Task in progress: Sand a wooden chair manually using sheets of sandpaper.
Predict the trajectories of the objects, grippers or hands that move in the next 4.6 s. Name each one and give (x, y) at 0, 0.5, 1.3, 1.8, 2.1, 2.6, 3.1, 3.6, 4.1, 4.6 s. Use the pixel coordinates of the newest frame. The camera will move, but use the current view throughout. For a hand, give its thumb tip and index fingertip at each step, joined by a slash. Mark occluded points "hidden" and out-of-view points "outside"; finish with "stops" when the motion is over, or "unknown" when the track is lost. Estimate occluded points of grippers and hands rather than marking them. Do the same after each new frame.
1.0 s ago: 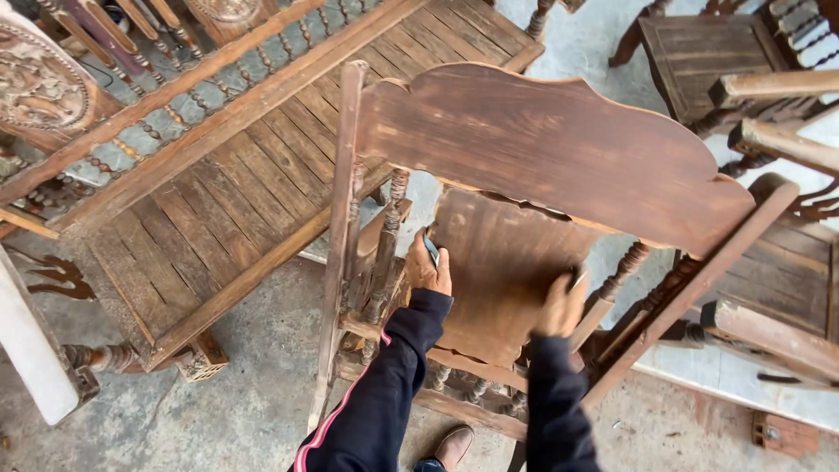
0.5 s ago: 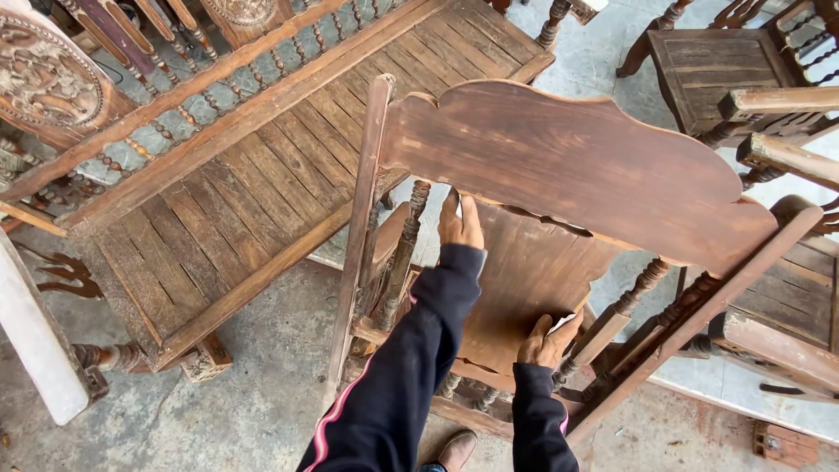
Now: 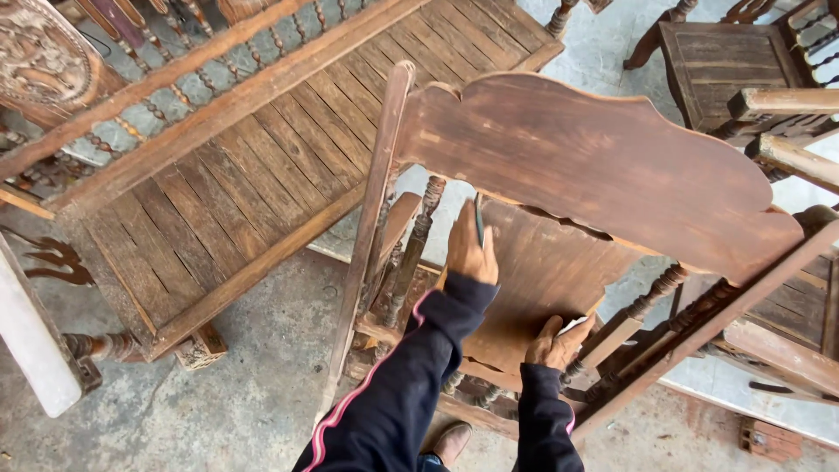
folded white and teal sandpaper: (478, 220) (462, 247) (423, 316) (461, 314) (497, 250) (490, 249) (472, 261) (489, 234) (478, 240) (427, 330)
folded white-grey sandpaper: (573, 325) (573, 327) (574, 335) (536, 337) (602, 278) (560, 337) (559, 336) (558, 333) (554, 333) (551, 331)
left hand: (487, 225)/(464, 198) (462, 264)/(448, 240) (429, 329)/(418, 309) (455, 333)/(474, 317) (485, 285)/(508, 258) (483, 281)/(502, 252) (465, 289)/(484, 260) (487, 254)/(504, 224) (488, 257)/(497, 228) (419, 337)/(432, 326)
right hand: (555, 316)/(595, 308) (556, 318)/(594, 314) (559, 325)/(590, 315) (526, 351)/(517, 324) (578, 299)/(589, 258) (542, 350)/(547, 318) (541, 350)/(546, 318) (538, 348)/(543, 316) (534, 344)/(542, 315) (529, 337)/(540, 311)

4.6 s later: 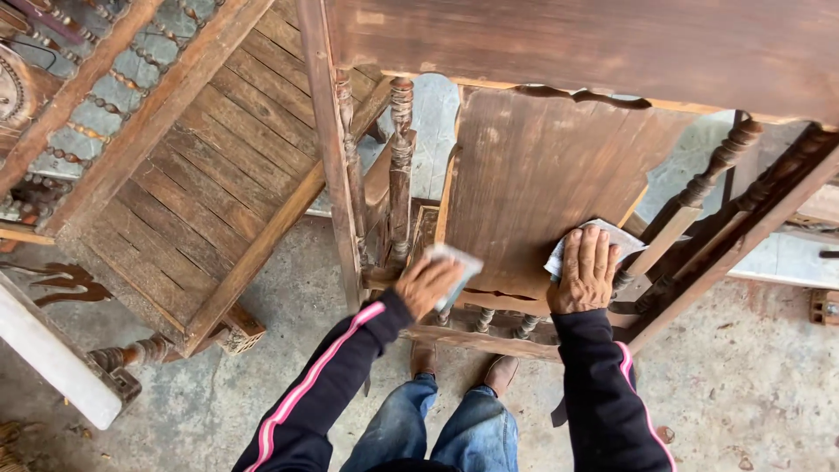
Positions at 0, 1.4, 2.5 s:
folded white and teal sandpaper: (451, 273) (498, 143) (497, 141)
folded white-grey sandpaper: (593, 249) (653, 190) (578, 182)
left hand: (444, 282)/(456, 267) (491, 161)/(526, 139) (491, 164)/(522, 137)
right hand: (567, 261)/(576, 229) (613, 214)/(647, 162) (548, 216)/(548, 167)

